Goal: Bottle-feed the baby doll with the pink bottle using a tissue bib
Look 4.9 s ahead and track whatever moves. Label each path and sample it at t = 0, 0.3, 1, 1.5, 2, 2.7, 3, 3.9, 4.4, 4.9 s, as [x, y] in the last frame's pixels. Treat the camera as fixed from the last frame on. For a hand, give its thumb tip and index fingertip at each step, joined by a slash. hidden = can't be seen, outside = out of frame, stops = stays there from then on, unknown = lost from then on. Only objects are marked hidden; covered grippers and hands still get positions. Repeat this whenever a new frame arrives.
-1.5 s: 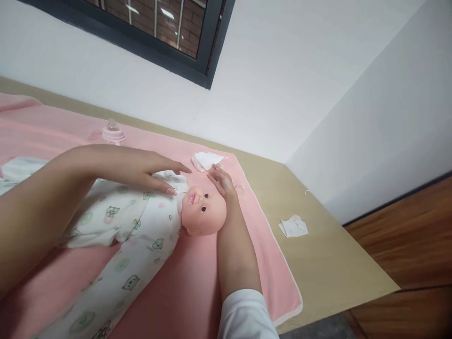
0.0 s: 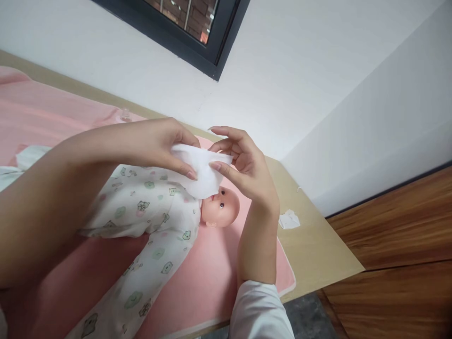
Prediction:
white tissue: [201, 169] [201, 160] [199, 170] [205, 191] [207, 194] [203, 193] [204, 190] [211, 185] [213, 191] [213, 192]
right hand: [215, 160]/[211, 129] [222, 149]/[223, 120] [224, 144]/[229, 128] [222, 173]/[223, 167] stops

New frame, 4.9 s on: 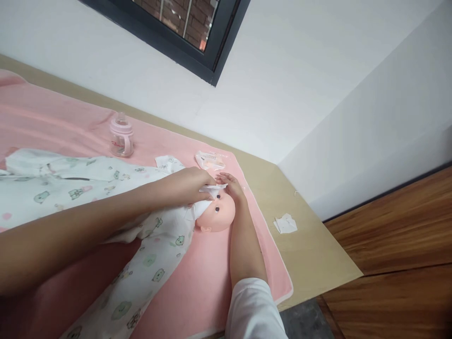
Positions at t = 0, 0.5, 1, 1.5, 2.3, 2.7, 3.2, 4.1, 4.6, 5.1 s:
white tissue: [208, 196] [208, 192] [205, 190] [205, 200] [201, 195] [202, 193] [205, 193] [206, 203] [207, 196] [200, 171]
left hand: [210, 196]/[201, 195] [209, 189]/[201, 190] [202, 188]/[197, 187] [200, 198]/[194, 191] [196, 191]/[193, 185] [199, 189]/[193, 187] [200, 190]/[194, 192] [205, 200]/[194, 198] [197, 194]/[194, 198] [194, 167]/[197, 171]

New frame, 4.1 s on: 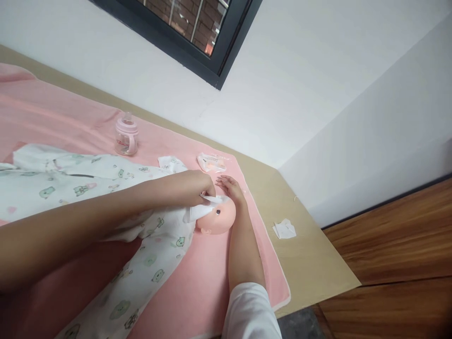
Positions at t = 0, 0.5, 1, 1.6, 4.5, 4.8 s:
white tissue: [206, 204] [208, 197] [202, 173] [194, 153] [213, 161] [213, 161]
pink baby bottle: [126, 136] [126, 136] [126, 136] [126, 136] [127, 122] [165, 120]
left hand: [207, 202]/[197, 200] [199, 196]/[196, 200] [197, 168]/[200, 173] [179, 146]/[198, 154] [135, 125]/[137, 108] [168, 128]/[170, 102]
right hand: [221, 179]/[221, 176] [221, 179]/[222, 176] [221, 178]/[222, 175] [196, 165]/[198, 138] [237, 190]/[248, 184] unknown

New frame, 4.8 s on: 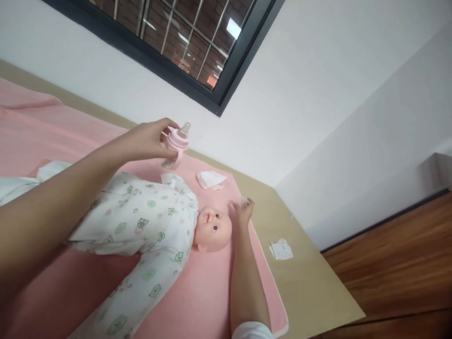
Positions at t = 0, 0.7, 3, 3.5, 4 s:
pink baby bottle: [175, 147] [194, 191] [239, 204] stops
clear bottle cap: [237, 202] [230, 170] [247, 197] stops
left hand: [175, 152]/[179, 130] [197, 192]/[210, 157] outside unknown

